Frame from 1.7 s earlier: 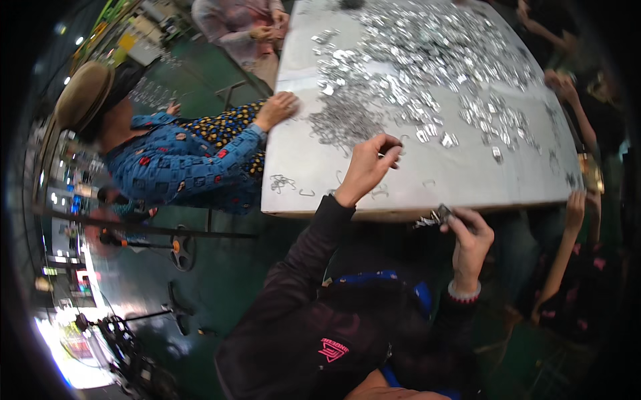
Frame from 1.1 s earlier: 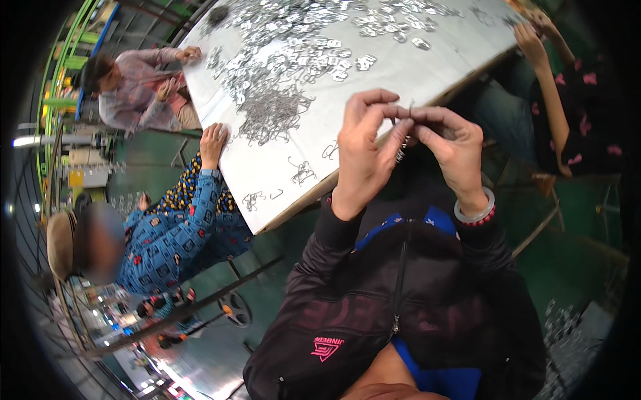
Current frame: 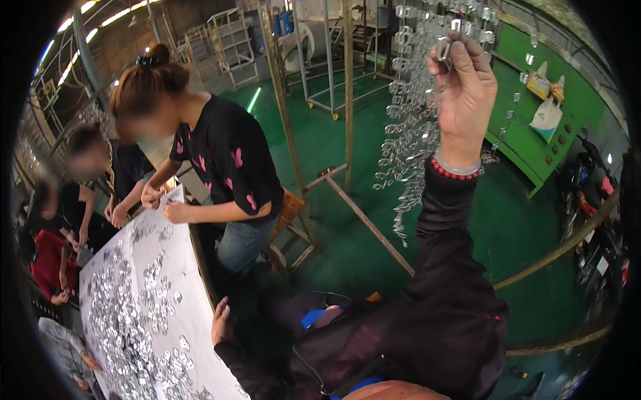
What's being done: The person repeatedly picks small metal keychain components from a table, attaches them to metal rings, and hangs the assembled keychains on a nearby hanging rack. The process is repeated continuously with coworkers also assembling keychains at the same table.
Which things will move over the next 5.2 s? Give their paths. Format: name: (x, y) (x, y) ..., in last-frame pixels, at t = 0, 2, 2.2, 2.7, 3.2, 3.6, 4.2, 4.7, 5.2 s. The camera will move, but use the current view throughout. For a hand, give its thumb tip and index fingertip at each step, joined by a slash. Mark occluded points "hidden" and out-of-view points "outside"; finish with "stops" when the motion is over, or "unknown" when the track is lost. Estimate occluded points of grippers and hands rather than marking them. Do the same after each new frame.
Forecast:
chain of metal buckles and hooks: hidden hidden hidden hidden hidden (192, 335) (202, 341) (193, 339) (219, 356)
left hand: (226, 306)/(225, 297) outside (216, 399)/outside (209, 394)/(209, 395) (211, 398)/(208, 399) (202, 399)/outside (212, 384)/(215, 386) (209, 389)/(211, 390) (214, 360)/(216, 358)
right hand: (458, 51)/(452, 36) (224, 139)/(220, 131) (219, 142)/(214, 133) (192, 246)/(184, 245) (193, 348)/(187, 346) (198, 339)/(196, 338) (201, 338)/(197, 335) (193, 336)/(189, 333) (219, 352)/(216, 352)

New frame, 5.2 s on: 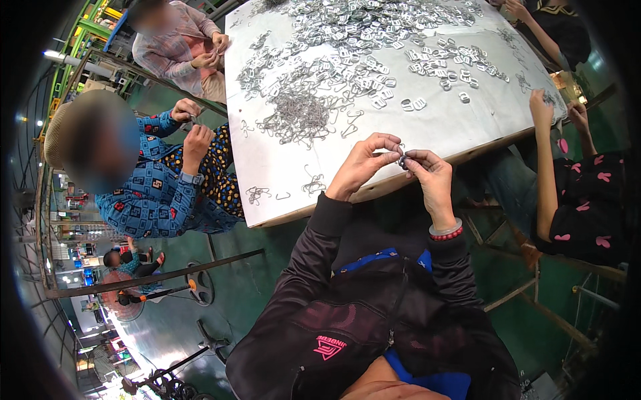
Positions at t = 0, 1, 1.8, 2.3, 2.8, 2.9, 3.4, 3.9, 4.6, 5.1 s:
chain of metal buckles and hooks: (403, 160) (409, 174) (417, 180) (421, 174) (424, 172) (424, 172) (423, 180) (417, 180) (415, 186) (426, 175)
silver metal buckle: (420, 103) (420, 110) (422, 154) (422, 167) hidden hidden hidden hidden hidden hidden
silver metal buckle: (407, 105) (407, 105) (407, 105) (407, 105) (407, 105) (407, 105) (407, 105) (407, 105) (417, 141) (427, 168)
left hand: (399, 156)/(400, 155) (405, 175)/(407, 172) (413, 177)/(415, 175) (415, 183)/(415, 178) (345, 131)/(342, 130) (344, 130)/(341, 130) (417, 179)/(416, 175) (416, 178)/(417, 175) (414, 182)/(414, 178) (420, 187)/(420, 181)
right hand: (407, 159)/(406, 153) (424, 112)/(420, 102) (430, 151)/(424, 146) (431, 169)/(432, 159) (434, 172)/(434, 165) (435, 172)/(435, 166) (429, 180)/(429, 171) (436, 158)/(431, 152) (423, 145)/(424, 141) (433, 175)/(431, 163)

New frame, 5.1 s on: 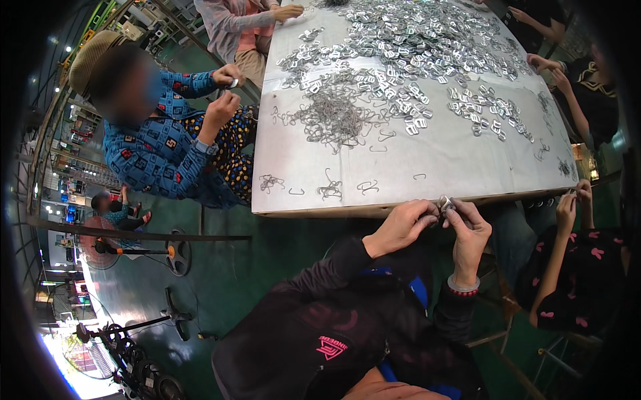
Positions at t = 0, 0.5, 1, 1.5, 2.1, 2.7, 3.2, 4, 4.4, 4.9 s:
chain of metal buckles and hooks: (442, 210) (436, 215) (437, 221) (431, 219) (423, 211) (441, 210) (428, 215) (429, 220) (430, 229) (426, 223)
left hand: (432, 219)/(435, 214) (378, 154)/(377, 150) (418, 186)/(418, 182) (431, 222)/(434, 216) (425, 218)/(425, 214) (434, 223)/(432, 219) (411, 193)/(411, 176) (372, 135)/(369, 135) (395, 161)/(394, 158) (425, 217)/(426, 213)
right hand: (448, 211)/(450, 200) (449, 220)/(451, 212) (445, 224)/(447, 216) (438, 224)/(439, 218) (421, 130)/(423, 125) (448, 212)/(449, 203) (447, 220)/(450, 214) (445, 225)/(446, 218) (443, 230)/(444, 222) (435, 224)/(437, 216)

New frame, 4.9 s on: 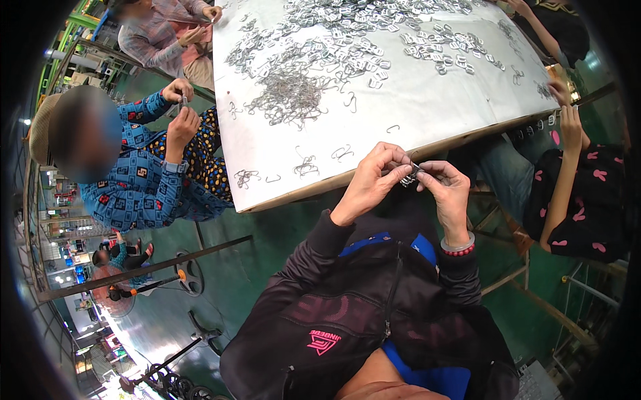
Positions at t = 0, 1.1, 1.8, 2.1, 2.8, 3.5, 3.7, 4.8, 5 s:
chain of metal buckles and hooks: (411, 175) (401, 165) (421, 162) (419, 164) (425, 176) (427, 179) (427, 174) (416, 175) (405, 179)
left hand: (407, 169)/(408, 165) (400, 165)/(402, 161) (415, 181)/(415, 171) (356, 105)/(352, 101) (337, 134)/(336, 134) (359, 108)/(356, 105) (378, 118)/(377, 115) (416, 180)/(417, 174) (409, 180)/(410, 176)
right hand: (420, 173)/(420, 165) (403, 113)/(401, 105) (429, 164)/(431, 154) (434, 167)/(437, 158) (445, 174)/(447, 166) (446, 179)/(449, 170) (445, 176)/(446, 168) (416, 94)/(408, 90) (386, 74)/(386, 68)

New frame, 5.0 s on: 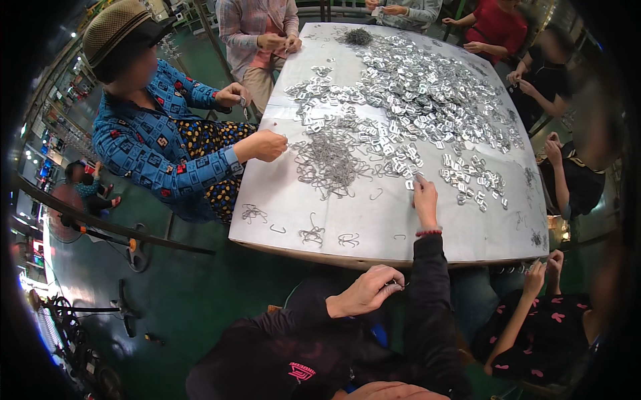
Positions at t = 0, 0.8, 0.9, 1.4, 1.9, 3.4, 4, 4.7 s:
chain of metal buckles and hooks: (396, 285) (421, 280) (419, 281) (407, 281) (413, 282) (403, 280) (422, 276) (413, 282)
left hand: (398, 287)/(400, 284) (411, 287)/(412, 281) (410, 288)/(411, 282) (382, 201)/(378, 197) (395, 210)/(393, 210) (401, 281)/(405, 279) (415, 283)/(417, 278) (362, 171)/(361, 169)
right hand: (414, 184)/(416, 177) (426, 283)/(430, 274) (425, 283)/(430, 275) (420, 288)/(426, 283) (425, 286)/(429, 280) (455, 223)/(453, 216) (430, 278)/(433, 269) (424, 288)/(428, 282)

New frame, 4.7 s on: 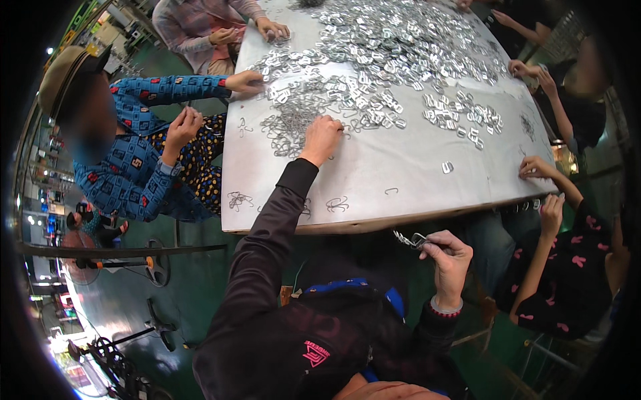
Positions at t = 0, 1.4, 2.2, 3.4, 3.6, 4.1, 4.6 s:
chain of metal buckles and hooks: (411, 240) (409, 239) (413, 232) (400, 241) (398, 245) (406, 244) (385, 243)
silver metal buckle: (447, 167) (447, 167) (420, 218) hidden hidden hidden hidden
left hand: (340, 131)/(338, 128) (412, 241)/(419, 238) (410, 237)/(411, 233) (324, 153)/(323, 152) (382, 213)/(381, 210) (402, 244)/(405, 235) (390, 248)/(391, 242)
right hand: (425, 244)/(427, 237) (450, 213)/(449, 205) (426, 223)/(427, 208) (420, 236)/(423, 229) (415, 243)/(417, 234) (412, 239)/(413, 235) (380, 120)/(384, 114)

